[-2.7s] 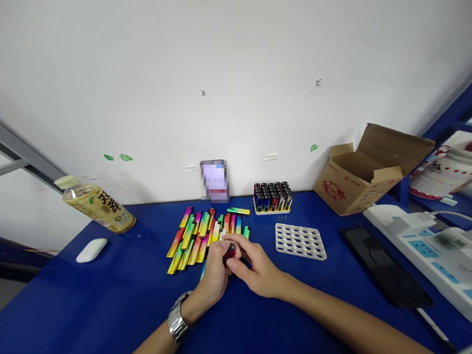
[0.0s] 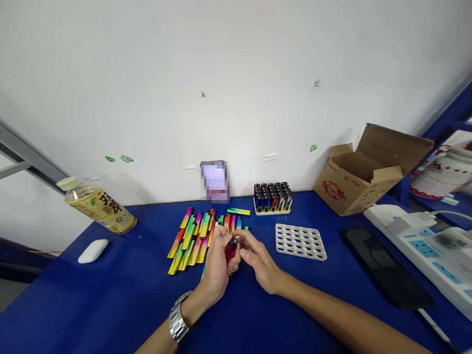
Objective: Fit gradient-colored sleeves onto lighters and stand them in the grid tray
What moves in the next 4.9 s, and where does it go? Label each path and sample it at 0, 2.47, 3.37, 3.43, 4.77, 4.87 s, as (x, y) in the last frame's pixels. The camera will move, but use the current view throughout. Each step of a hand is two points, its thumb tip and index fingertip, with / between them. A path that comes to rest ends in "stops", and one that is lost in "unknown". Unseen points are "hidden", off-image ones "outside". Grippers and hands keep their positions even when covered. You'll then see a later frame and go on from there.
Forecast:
magenta-gold gradient lighter: (231, 250) (244, 240) (280, 228) (281, 228) (288, 229) (288, 230)
left hand: (234, 232)/(226, 239) (237, 237)/(235, 231) (248, 243)/(249, 248) (248, 243)/(250, 249) (251, 246)/(252, 253) (254, 248)/(256, 255)
right hand: (241, 250)/(229, 240) (247, 246)/(246, 234) (278, 208)/(281, 236) (278, 209)/(281, 235) (287, 211)/(285, 235) (286, 212)/(283, 235)

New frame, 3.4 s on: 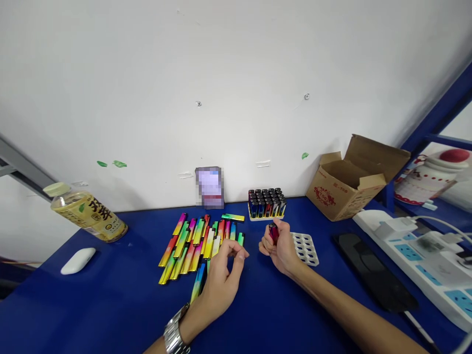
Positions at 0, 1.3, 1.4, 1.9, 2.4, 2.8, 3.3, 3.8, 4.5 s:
magenta-gold gradient lighter: (274, 234) (282, 235) (282, 236) (280, 225) (267, 235) (254, 222) stops
white grid tray: (302, 249) (302, 249) (302, 249) (302, 249) (302, 249) (281, 251) (264, 239) stops
green-gold gradient lighter: (240, 240) (240, 240) (240, 240) (240, 240) (240, 240) (240, 242) (239, 244) (270, 236) (274, 235)
left hand: (242, 250)/(244, 255) (245, 252)/(246, 259) (248, 255)/(250, 262) (279, 274)/(283, 251) (277, 282)/(278, 257) (241, 253)/(237, 252) (238, 251)/(235, 256) (243, 257)/(242, 260) (231, 247)/(231, 251)
right hand: (272, 215)/(274, 241) (280, 217)/(278, 241) (280, 218)/(277, 241) (287, 211)/(275, 217) (268, 224)/(259, 230) (270, 249)/(267, 233) (258, 235)/(258, 223) (270, 218)/(263, 235) (274, 215)/(269, 240)

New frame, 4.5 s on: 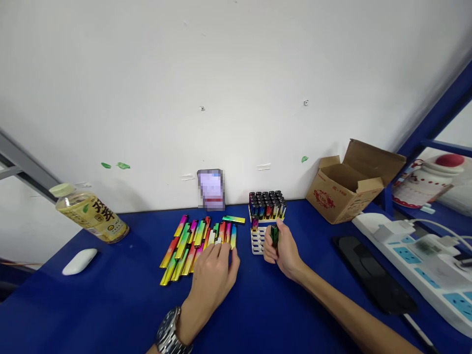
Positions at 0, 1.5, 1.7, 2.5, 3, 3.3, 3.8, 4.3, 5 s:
green-gold gradient lighter: (274, 236) (255, 229) (255, 229) (255, 229) (255, 229) (255, 229) (255, 229) hidden hidden
silver-gold gradient lighter: (211, 239) (256, 241) (268, 232) (278, 241) (273, 240) (266, 228) (262, 236) (256, 235) (256, 235)
gold gradient lighter: hidden (236, 257) (233, 252) (241, 257) (241, 256) (238, 254) (238, 254) (227, 262) (223, 258)
left hand: (232, 248)/(232, 253) (243, 256)/(237, 254) (237, 252)/(237, 255) (245, 258)/(243, 256) (245, 258)/(244, 259) (242, 257)/(242, 250) (241, 255)/(239, 254) (237, 252)/(226, 271) (230, 253)/(221, 268)
right hand: (274, 217)/(269, 242) (258, 236)/(251, 239) (276, 225)/(264, 220) (274, 227)/(275, 246) (270, 225)/(270, 248) (261, 231)/(258, 230) (254, 235)/(254, 240) (251, 239)/(261, 241) (258, 238)/(262, 243)

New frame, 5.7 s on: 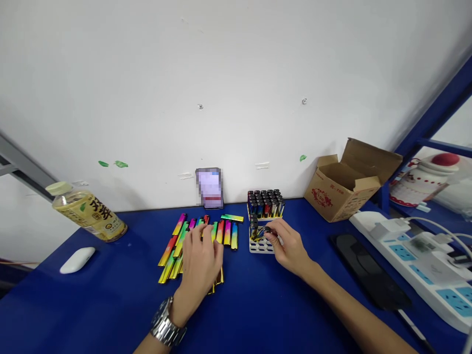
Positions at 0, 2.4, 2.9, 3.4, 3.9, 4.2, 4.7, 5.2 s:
red-gold gradient lighter: hidden (266, 252) (266, 256) (262, 256) (248, 247) (245, 247) stops
green-gold gradient lighter: hidden hidden (233, 258) (233, 259) (233, 263) (233, 263) (234, 265) (238, 269)
right hand: (269, 232)/(264, 231) (263, 226)/(263, 251) (265, 231)/(265, 259) (263, 227)/(258, 251) (252, 234)/(249, 241) (248, 237)/(250, 251) (251, 238)/(249, 243) (239, 271)/(240, 269)

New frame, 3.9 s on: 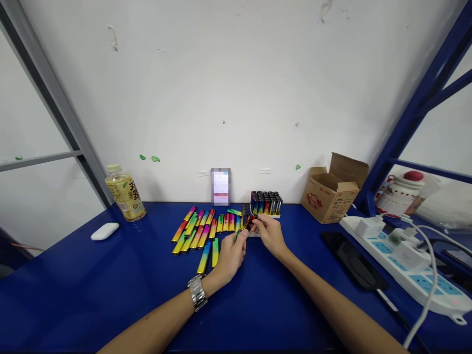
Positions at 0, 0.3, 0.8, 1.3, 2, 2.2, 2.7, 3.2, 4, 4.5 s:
green-gold gradient lighter: (237, 233) (238, 233) (238, 238) (241, 239) (255, 208) (252, 209) stops
green-gold gradient lighter: (215, 252) (215, 252) (215, 252) (215, 252) (215, 252) (215, 252) (217, 251) (246, 229) (266, 212) (262, 211)
left hand: (248, 228)/(243, 247) (249, 229)/(243, 248) (245, 235)/(240, 249) (249, 243)/(247, 248) (222, 225)/(220, 222) (218, 225)/(215, 224) (213, 226)/(211, 230) (214, 227)/(210, 233) (213, 229)/(210, 234) (214, 232)/(210, 236)
right hand: (253, 219)/(251, 226) (250, 222)/(251, 234) (253, 224)/(251, 229) (242, 240)/(243, 241) (253, 209)/(249, 207) (252, 211)/(248, 208) (216, 251)/(224, 252) (239, 237)/(237, 236) (260, 216)/(269, 225) (265, 204)/(260, 208)

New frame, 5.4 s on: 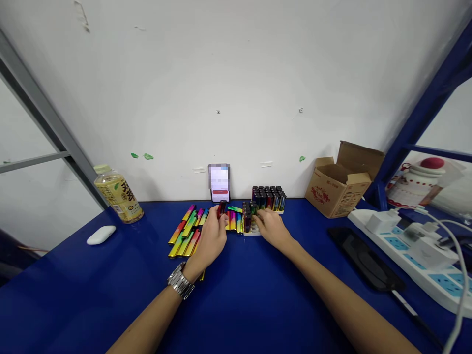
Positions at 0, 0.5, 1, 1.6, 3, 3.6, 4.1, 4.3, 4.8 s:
red-gold gradient lighter: (221, 209) (218, 224) (219, 225) (237, 228) (256, 219) stops
green-gold gradient lighter: hidden hidden hidden hidden hidden (246, 228) (272, 219) stops
green-gold gradient lighter: hidden hidden hidden hidden hidden (240, 238) (232, 219) stops
left hand: (225, 215)/(224, 209) (226, 217)/(217, 231) (225, 221)/(218, 232) (238, 235)/(237, 223) unknown
right hand: (256, 216)/(257, 222) (259, 221)/(256, 220) (260, 222)/(256, 220) (237, 232)/(235, 232) (263, 223)/(260, 220) (246, 219)/(244, 225) (268, 211)/(273, 223) stops

